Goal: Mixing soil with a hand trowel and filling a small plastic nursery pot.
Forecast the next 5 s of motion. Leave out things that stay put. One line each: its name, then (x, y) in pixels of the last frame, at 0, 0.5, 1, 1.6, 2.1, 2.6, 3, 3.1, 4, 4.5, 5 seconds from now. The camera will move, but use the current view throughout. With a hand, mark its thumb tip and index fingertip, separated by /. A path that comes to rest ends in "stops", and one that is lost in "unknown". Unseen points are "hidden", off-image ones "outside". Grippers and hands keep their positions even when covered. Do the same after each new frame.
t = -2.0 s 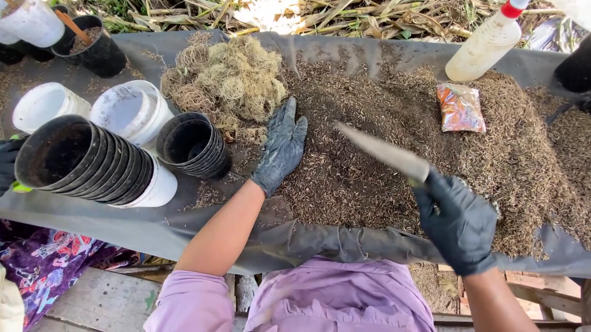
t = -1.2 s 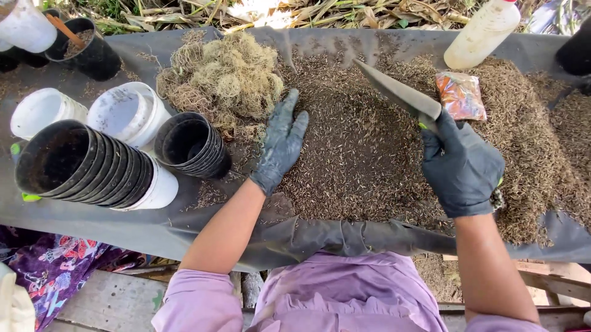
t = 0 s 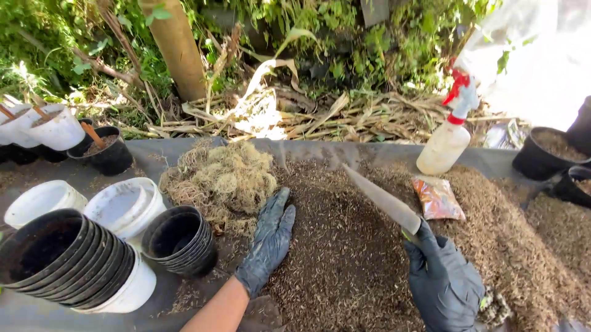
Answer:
hand trowel with green and grey handle: (406, 219) (405, 217) (405, 233) (385, 159) (343, 161) (385, 163) (414, 212) (401, 215) (391, 325) (381, 319) (366, 258)
left hand: (291, 210)/(287, 189) (291, 206)/(287, 188) (295, 208)/(290, 191) (291, 187)/(293, 183) (288, 193)/(285, 181) (281, 190)/(284, 171) (300, 205)/(293, 187) (304, 204)/(297, 184) (274, 190)/(280, 176) (269, 188)/(278, 176) (269, 187)/(280, 176)
right hand: (412, 245)/(417, 227) (410, 239)/(411, 227) (414, 257)/(424, 258) (393, 176)/(396, 173) (352, 172)/(354, 173) (405, 180)/(390, 175) (430, 234)/(439, 228) (412, 237)/(417, 233) outside/(397, 303) outside/(380, 302) (378, 274)/(365, 241)

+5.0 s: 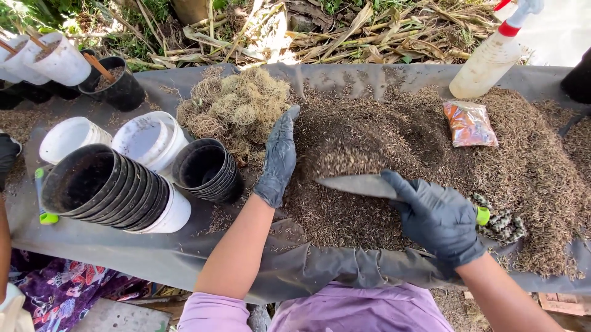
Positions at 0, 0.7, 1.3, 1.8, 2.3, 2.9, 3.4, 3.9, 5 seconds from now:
hand trowel with green and grey handle: (388, 187) (473, 169) (409, 139) (450, 155) (435, 142) (428, 142) (425, 111) (420, 123) (401, 97)
left hand: (287, 117)/(298, 105) (316, 136)/(297, 119) (324, 132)/(318, 110) (324, 136)/(313, 118) (321, 136)/(313, 118) (321, 135)/(313, 118) (321, 134)/(312, 116) (313, 130)/(315, 110) (319, 119)/(317, 104)
right hand: (399, 202)/(388, 171) (470, 202)/(504, 168) (414, 176)/(433, 147) (443, 189)/(460, 173) (435, 172)/(453, 151) (420, 167)/(430, 160) (426, 138)/(437, 120) (421, 149)/(425, 136) (412, 126)/(411, 126)

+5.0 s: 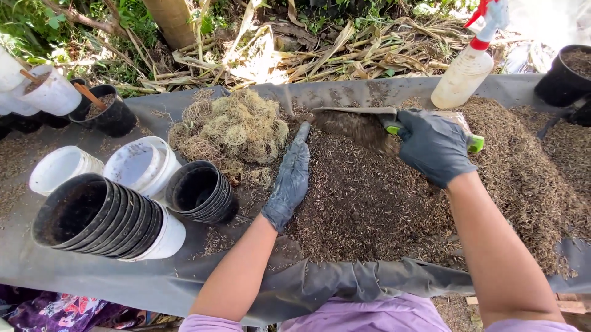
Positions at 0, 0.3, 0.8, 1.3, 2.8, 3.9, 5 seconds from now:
hand trowel with green and grey handle: (386, 113) (407, 119) (436, 152) (395, 172) (394, 202) (417, 112) (373, 91)
left hand: (310, 138)/(307, 124) (296, 145)/(296, 124) (307, 151)/(309, 134) (313, 155)/(318, 134) (303, 151)/(311, 130) (288, 139)/(288, 126) (294, 147)/(291, 150)
right hand: (399, 139)/(398, 140) (426, 137)/(416, 130) (453, 173)/(448, 173) (425, 199)/(406, 159) (422, 217)/(406, 195) (430, 128)/(426, 123) (389, 89)/(377, 98)

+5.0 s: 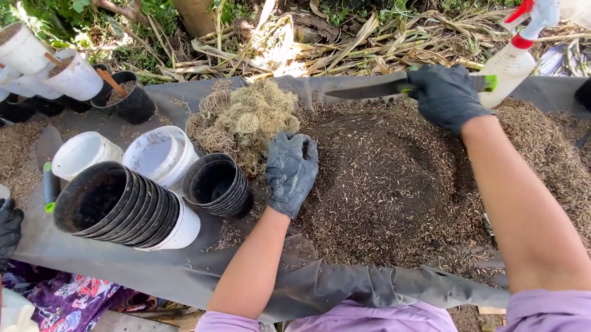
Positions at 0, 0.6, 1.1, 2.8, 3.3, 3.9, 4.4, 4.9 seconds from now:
hand trowel with green and grey handle: (399, 88) (373, 100) (400, 101) (491, 193) (477, 286) (432, 216) (433, 216) (369, 243)
left hand: (312, 143)/(309, 146) (319, 155)/(292, 148) (329, 142)/(321, 134) (302, 165)/(292, 143) (333, 245)/(291, 204) (345, 173)/(313, 155) (314, 129)/(331, 121) (291, 126)/(305, 113)
right hand: (417, 86)/(402, 96) (388, 107)/(383, 103) (416, 114)/(408, 113) (491, 205)/(505, 209) (510, 299)/(487, 271) (459, 222)/(437, 203) (439, 241)/(444, 233) (379, 255)/(382, 237)

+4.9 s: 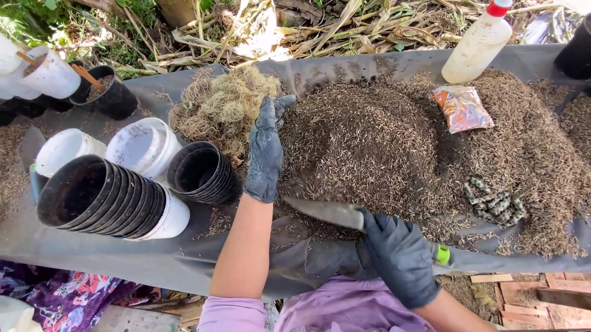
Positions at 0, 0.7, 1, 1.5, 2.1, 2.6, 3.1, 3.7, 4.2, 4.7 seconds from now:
hand trowel with green and grey handle: (353, 218) (480, 141) (494, 172) (493, 101) (490, 98) (494, 130) (453, 164) (419, 120) (404, 71) (394, 87)
small orange plastic packet: (463, 108) (463, 108) (463, 108) (458, 108) (457, 107) (466, 138) (480, 141) stops
left hand: (268, 106)/(282, 94) (305, 116)/(303, 105) (314, 122)/(308, 112) (316, 123)/(309, 113) (314, 121)/(308, 113) (305, 118)/(300, 111) (300, 137)/(282, 126) (299, 131)/(305, 113) (298, 132)/(285, 118) (304, 130)/(297, 112)
right hand: (363, 228)/(365, 211) (474, 174)/(480, 159) (479, 204)/(498, 194) (460, 124)/(491, 123) (462, 112)/(492, 138) (469, 145)/(511, 141) (460, 200)/(474, 169) (417, 151)/(437, 117) (408, 84)/(420, 83) (398, 111)/(397, 99)

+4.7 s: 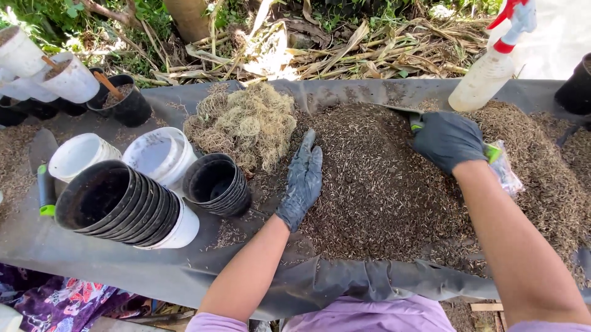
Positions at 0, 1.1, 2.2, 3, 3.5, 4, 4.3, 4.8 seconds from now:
hand trowel with green and grey handle: (410, 113) (437, 163) (415, 187) (402, 246) (421, 173) (421, 172) (435, 170) (454, 186)
left hand: (321, 148)/(314, 130) (325, 157)/(321, 133) (313, 151)/(314, 129) (283, 147)/(284, 125) (307, 149)/(315, 131) (351, 161)/(335, 131) (344, 156)/(328, 126) (345, 173)/(304, 148)
right hand: (414, 135)/(412, 124) (444, 180)/(441, 168) (424, 202)/(424, 188) (419, 262)/(408, 230) (427, 184)/(427, 174) (427, 186)/(437, 174) (440, 195)/(447, 181) (442, 210)/(452, 214)

